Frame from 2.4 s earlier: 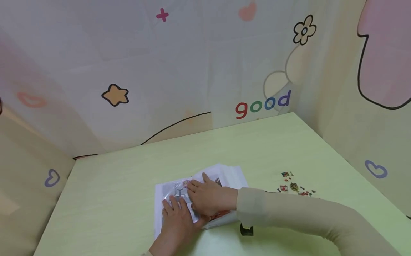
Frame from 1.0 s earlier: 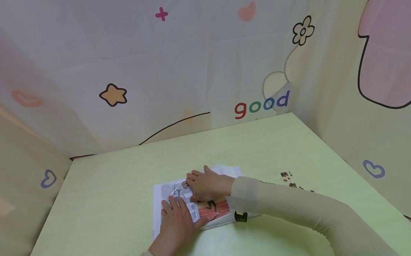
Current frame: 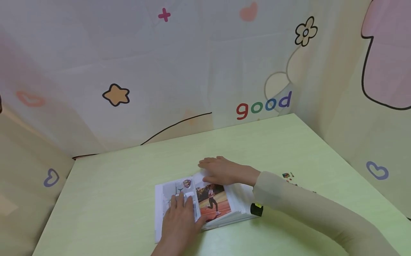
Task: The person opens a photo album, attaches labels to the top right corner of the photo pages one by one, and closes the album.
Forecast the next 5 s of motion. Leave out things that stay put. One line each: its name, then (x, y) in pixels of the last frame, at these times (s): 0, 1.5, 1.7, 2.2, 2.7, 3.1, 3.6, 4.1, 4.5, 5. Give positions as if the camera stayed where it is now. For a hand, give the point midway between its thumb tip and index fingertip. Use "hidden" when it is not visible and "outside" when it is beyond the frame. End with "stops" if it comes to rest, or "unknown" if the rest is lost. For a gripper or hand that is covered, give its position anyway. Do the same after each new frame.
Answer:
left hand: (201, 202) (199, 185) (204, 185) (221, 184) (242, 183) (255, 181) (271, 186) (279, 189) stops
right hand: (204, 170) (242, 162) (249, 163) (266, 166) (280, 170) (286, 175) (288, 180) (287, 181) (285, 183) (281, 188)

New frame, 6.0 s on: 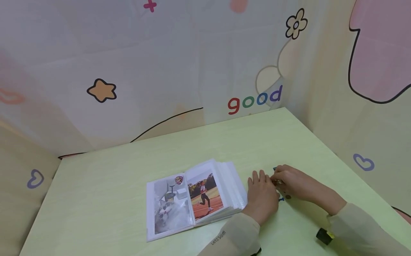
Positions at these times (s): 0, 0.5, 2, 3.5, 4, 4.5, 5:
small red sticker: (275, 182) (277, 183) (283, 183) (279, 177) (271, 169) (258, 166) (242, 164)
left hand: (271, 180) (271, 180) (271, 180) (264, 178) (233, 171) (207, 172) (198, 176)
right hand: (271, 181) (272, 182) (280, 180) (278, 173) (268, 167) (255, 163) (240, 161)

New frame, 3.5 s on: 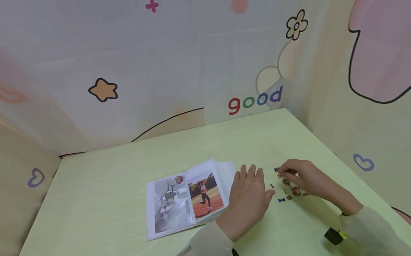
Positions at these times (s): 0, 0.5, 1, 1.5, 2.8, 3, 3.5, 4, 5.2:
small red sticker: (279, 176) (271, 169) (258, 166) (243, 164) (225, 161) (221, 161) (214, 163) (212, 166) (213, 168)
left hand: (264, 177) (234, 170) (207, 172) (199, 175) (207, 185) stops
right hand: (278, 173) (269, 167) (255, 163) (240, 161) (223, 159) (220, 158) (213, 160) stops

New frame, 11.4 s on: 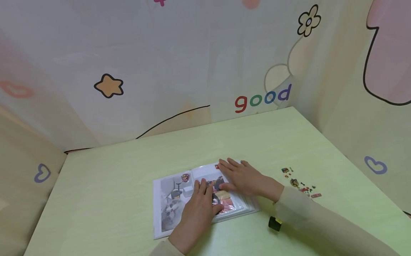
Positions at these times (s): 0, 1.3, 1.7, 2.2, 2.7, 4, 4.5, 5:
small red sticker: (218, 166) (218, 166) (218, 166) (218, 166) (218, 166) (204, 155) hidden hidden
left hand: (219, 190) (219, 190) (219, 190) (220, 191) (227, 197) (212, 189) (189, 198) (175, 202)
right hand: (221, 172) (221, 178) (221, 175) (221, 170) (224, 164) (222, 165) (222, 167) unknown

